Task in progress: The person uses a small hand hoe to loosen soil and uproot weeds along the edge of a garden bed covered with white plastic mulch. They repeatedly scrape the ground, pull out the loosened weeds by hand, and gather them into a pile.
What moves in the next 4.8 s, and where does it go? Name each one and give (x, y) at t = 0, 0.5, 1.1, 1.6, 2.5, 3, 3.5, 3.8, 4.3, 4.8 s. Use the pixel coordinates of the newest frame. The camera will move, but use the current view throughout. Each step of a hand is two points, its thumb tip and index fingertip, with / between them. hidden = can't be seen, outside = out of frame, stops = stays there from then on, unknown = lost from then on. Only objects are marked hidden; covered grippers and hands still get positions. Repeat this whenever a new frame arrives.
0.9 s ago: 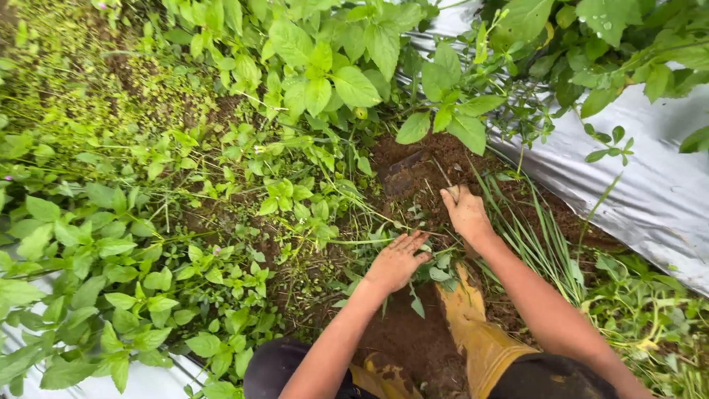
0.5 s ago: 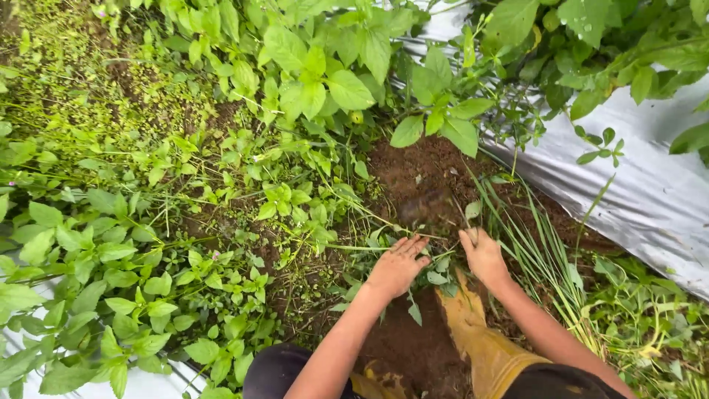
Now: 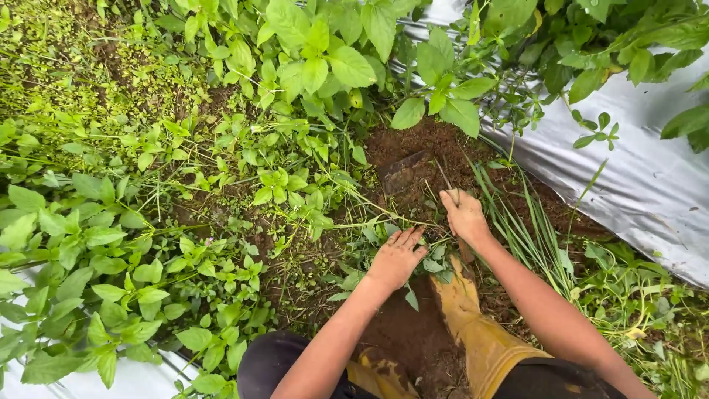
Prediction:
small metal hand hoe with wooden handle: (443, 176) (416, 175) (441, 165) (427, 168) (464, 227) (390, 163) (413, 210) (476, 235) (472, 195) (431, 194)
bunch of uprooted leafy weeds: (401, 258) (395, 255) (399, 256) (396, 257) (386, 297) (403, 278) (403, 279) (433, 282) (440, 280) (445, 288)
left hand: (410, 260)/(423, 252) (385, 278)/(399, 256) (392, 283)/(407, 264) (385, 275)/(397, 259) (406, 332)/(409, 296) (399, 273)/(395, 268) (424, 298)/(406, 291) (457, 294)/(435, 280) (464, 296)/(448, 283) (457, 298)/(437, 278)
right hand: (445, 193)/(448, 216) (419, 189)/(422, 204) (444, 184)/(457, 201) (432, 184)/(436, 203) (482, 252)/(502, 256) (391, 184)/(398, 207) (429, 227)/(436, 236) (488, 254)/(500, 261) (482, 214)/(492, 233) (441, 210)/(453, 216)

